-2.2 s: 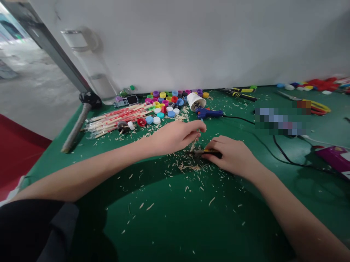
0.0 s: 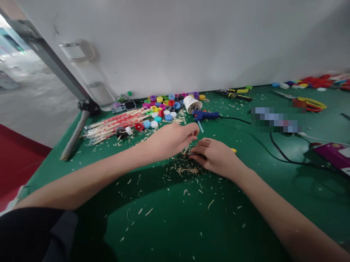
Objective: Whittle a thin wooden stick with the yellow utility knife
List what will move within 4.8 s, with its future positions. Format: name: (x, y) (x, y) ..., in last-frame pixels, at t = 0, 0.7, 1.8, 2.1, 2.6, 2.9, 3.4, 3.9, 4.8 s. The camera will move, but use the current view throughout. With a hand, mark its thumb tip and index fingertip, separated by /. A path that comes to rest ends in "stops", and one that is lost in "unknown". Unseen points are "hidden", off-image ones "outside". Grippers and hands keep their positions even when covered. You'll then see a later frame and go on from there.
left hand: (193, 137)/(192, 138) (195, 146)/(195, 145) (194, 137)/(192, 139) (195, 140)/(193, 141) (194, 140)/(191, 141) (192, 135)/(190, 138) (193, 137)/(190, 139) stops

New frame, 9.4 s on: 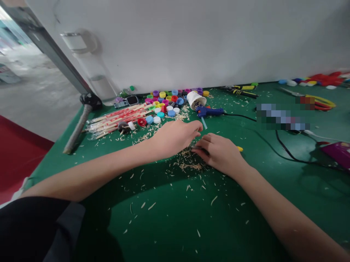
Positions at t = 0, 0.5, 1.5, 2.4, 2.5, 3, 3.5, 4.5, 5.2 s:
yellow utility knife: (216, 149) (215, 148) (217, 148) (217, 149) (217, 148) (218, 149) (218, 149) (225, 146) (224, 144)
thin wooden stick: hidden hidden (189, 156) (189, 156) (189, 156) (189, 156) (189, 156) (187, 157) (174, 148)
left hand: (196, 134)/(196, 134) (194, 138)/(199, 135) (139, 124)/(126, 121) (135, 126)/(136, 123) (134, 127)/(137, 124) (133, 128)/(136, 126) (126, 127)/(128, 116) (180, 152)/(180, 150) (165, 147)/(166, 148)
right hand: (195, 148)/(198, 147) (195, 149)/(196, 146) (196, 148)/(200, 151) (195, 149)/(201, 152) (195, 149)/(201, 151) (197, 149)/(202, 152) (197, 150)/(202, 152) (203, 144)/(208, 147) (206, 141)/(208, 144)

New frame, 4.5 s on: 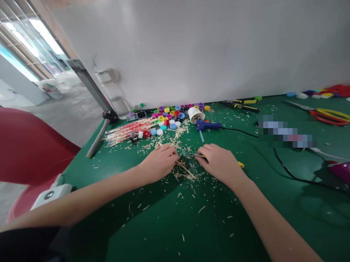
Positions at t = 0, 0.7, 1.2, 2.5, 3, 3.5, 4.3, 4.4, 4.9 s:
yellow utility knife: (218, 159) (217, 158) (202, 163) (209, 161) stops
thin wooden stick: (183, 167) (171, 158) (169, 157) (157, 202) (157, 201) (161, 160) (183, 149) (183, 148) (186, 148)
left hand: (176, 163)/(177, 161) (162, 157)/(164, 158) (160, 146)/(164, 146) (147, 192)/(145, 194) (147, 187)/(145, 192) (158, 157)/(158, 158) (195, 131)/(192, 133) (194, 135)/(195, 132) (198, 125)/(189, 135)
right hand: (198, 157)/(202, 160) (200, 154)/(203, 157) (187, 162)/(189, 162) (190, 160)/(193, 161) (190, 162)/(193, 163) (193, 158)/(195, 158) (195, 156)/(198, 157) (196, 156)/(198, 157) (193, 156)/(197, 157)

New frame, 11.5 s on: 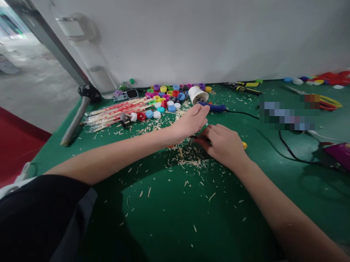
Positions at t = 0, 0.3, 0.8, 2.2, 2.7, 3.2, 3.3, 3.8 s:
left hand: (210, 106)/(203, 116) (214, 108)/(206, 118) (211, 106)/(203, 117) (205, 103)/(196, 113) (205, 102)/(196, 113) (206, 102)/(200, 112) stops

